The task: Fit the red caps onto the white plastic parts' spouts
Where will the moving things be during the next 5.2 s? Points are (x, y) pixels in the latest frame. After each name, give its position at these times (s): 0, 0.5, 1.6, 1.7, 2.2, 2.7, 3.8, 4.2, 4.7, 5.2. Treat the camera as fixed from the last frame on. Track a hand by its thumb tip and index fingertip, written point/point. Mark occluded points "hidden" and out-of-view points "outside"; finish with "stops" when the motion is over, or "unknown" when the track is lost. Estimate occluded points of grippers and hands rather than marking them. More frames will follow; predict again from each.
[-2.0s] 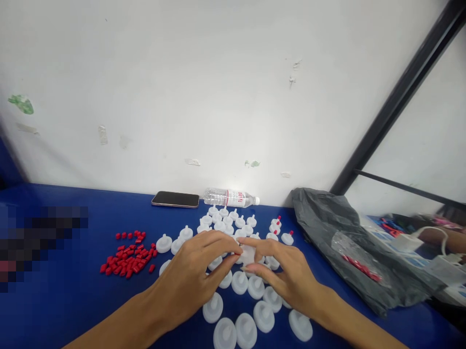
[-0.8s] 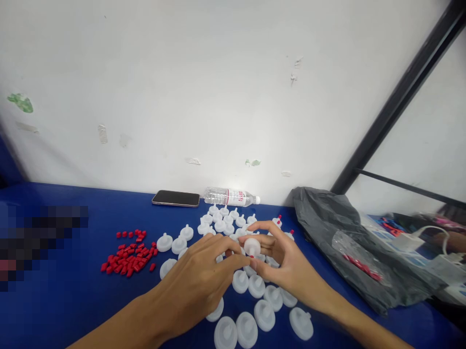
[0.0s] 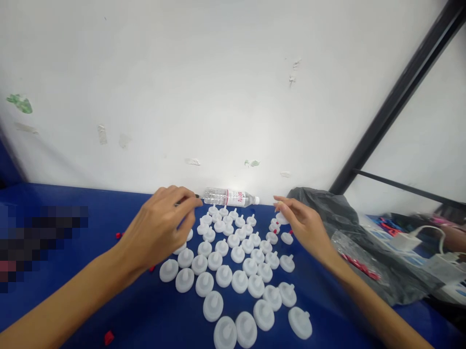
white plastic spouted part: (282, 217) (274, 227) hidden hidden hidden hidden (274, 229) stops
white plastic spouted part: hidden hidden hidden hidden hidden (254, 233) (245, 259) (245, 261) (247, 255) (246, 256)
small red cap: (268, 239) (275, 231) hidden hidden hidden hidden hidden hidden hidden hidden
left hand: (191, 207)/(201, 207) (163, 199)/(164, 199) unknown
right hand: (279, 205)/(275, 213) (270, 213)/(267, 218) (259, 227)/(248, 223) (260, 226)/(249, 220) (260, 226)/(252, 220) (257, 241)/(251, 238) (249, 269)/(248, 270) (249, 271)/(248, 272) (253, 266)/(250, 268) (248, 286)/(242, 248)

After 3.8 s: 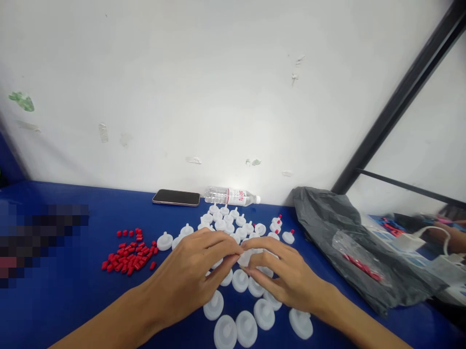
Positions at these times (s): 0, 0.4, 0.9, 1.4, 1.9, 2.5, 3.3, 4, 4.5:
white plastic spouted part: (246, 258) (246, 260) (247, 255) (246, 255) (261, 244) (281, 213) (277, 225) (264, 231) (261, 231)
small red cap: hidden hidden hidden hidden (267, 260) hidden hidden (261, 224) hidden
left hand: (235, 251)/(245, 254) (236, 256)/(247, 259) (236, 256)/(247, 260) (238, 270)/(250, 275) (229, 265)/(255, 265) (217, 255)/(245, 256) (218, 259)/(240, 260) (218, 259)/(236, 263) (216, 254)/(230, 259)
right hand: (250, 268)/(249, 269) (250, 270)/(249, 271) (253, 266)/(251, 267) (249, 285)/(242, 248) (257, 262)/(253, 252) (275, 214)/(273, 217) (273, 223)/(268, 223) (266, 231)/(261, 228) (266, 234)/(262, 232)

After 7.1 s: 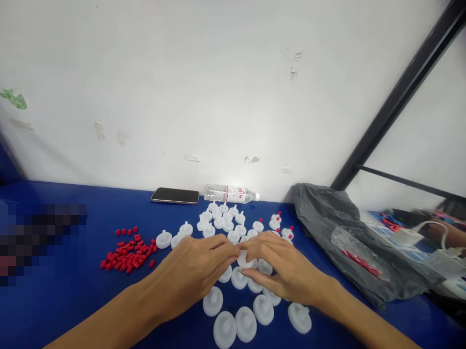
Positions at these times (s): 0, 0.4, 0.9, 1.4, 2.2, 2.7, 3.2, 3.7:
white plastic spouted part: (245, 258) (246, 258) (246, 246) (246, 265) (241, 267) (239, 271) (271, 209) (265, 220)
small red cap: hidden hidden hidden (248, 287) hidden hidden (277, 212) hidden
left hand: (231, 256)/(238, 261) (232, 258)/(240, 263) (237, 260)/(246, 263) (241, 292)/(251, 243) (247, 295)/(261, 271) unknown
right hand: (244, 274)/(247, 265) (244, 273)/(248, 266) (253, 257)/(248, 256) (254, 273)/(245, 276) (256, 287)/(241, 286) (250, 290)/(240, 290) (276, 215)/(273, 214) (266, 215)/(266, 215)

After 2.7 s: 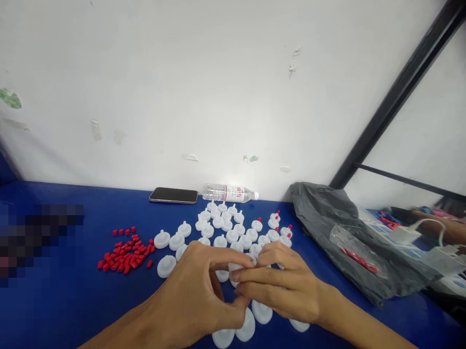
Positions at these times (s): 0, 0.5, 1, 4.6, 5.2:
white plastic spouted part: (237, 270) (269, 208) (264, 219) stops
small red cap: hidden (275, 211) hidden (266, 213) (266, 213)
right hand: (248, 289)/(238, 289) (275, 213)/(271, 213) (264, 214)/(264, 214) (249, 284)/(246, 292) (255, 288)/(246, 289)

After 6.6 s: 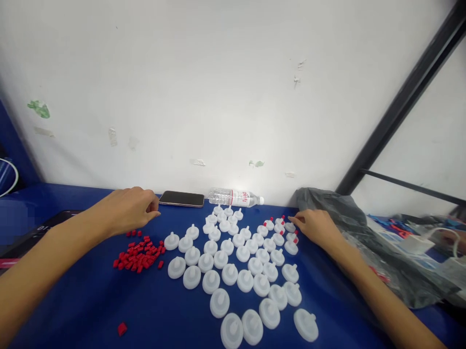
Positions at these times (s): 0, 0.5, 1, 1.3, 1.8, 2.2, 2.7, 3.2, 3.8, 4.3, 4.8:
white plastic spouted part: (269, 244) (269, 244) (270, 244) (271, 230) (256, 261) (258, 270) (249, 257) (253, 262) (255, 269) (249, 278) (247, 283)
small red cap: hidden hidden hidden hidden (242, 256) hidden hidden hidden (258, 288) (257, 296) (257, 304)
left hand: (159, 211)/(148, 211) (157, 218)/(145, 220) (162, 213)/(155, 212) (179, 201)/(188, 206) (235, 260)/(245, 267) (243, 273)/(261, 278) (246, 276)/(261, 276) (247, 276)/(267, 278) (258, 293)/(267, 250) (256, 303)/(269, 265) (251, 305)/(262, 288)
right hand: (290, 219)/(297, 219) (290, 207)/(293, 216) (268, 235)/(272, 235) (272, 228)/(272, 229) (252, 270)/(249, 263) (254, 277)/(249, 266) (254, 271)/(248, 265) (259, 274)/(244, 249) (270, 283)/(256, 279) (268, 287)/(252, 286) (271, 298)/(252, 293)

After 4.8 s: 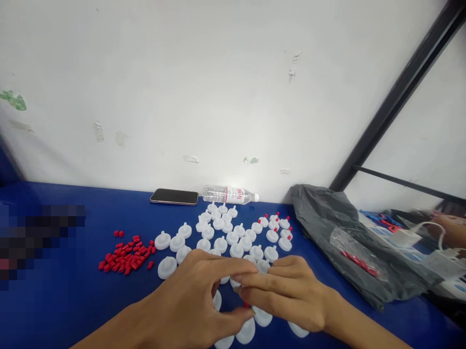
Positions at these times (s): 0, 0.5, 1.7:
left hand: (242, 305)/(254, 287) (242, 300)/(250, 298) (256, 327)/(267, 303)

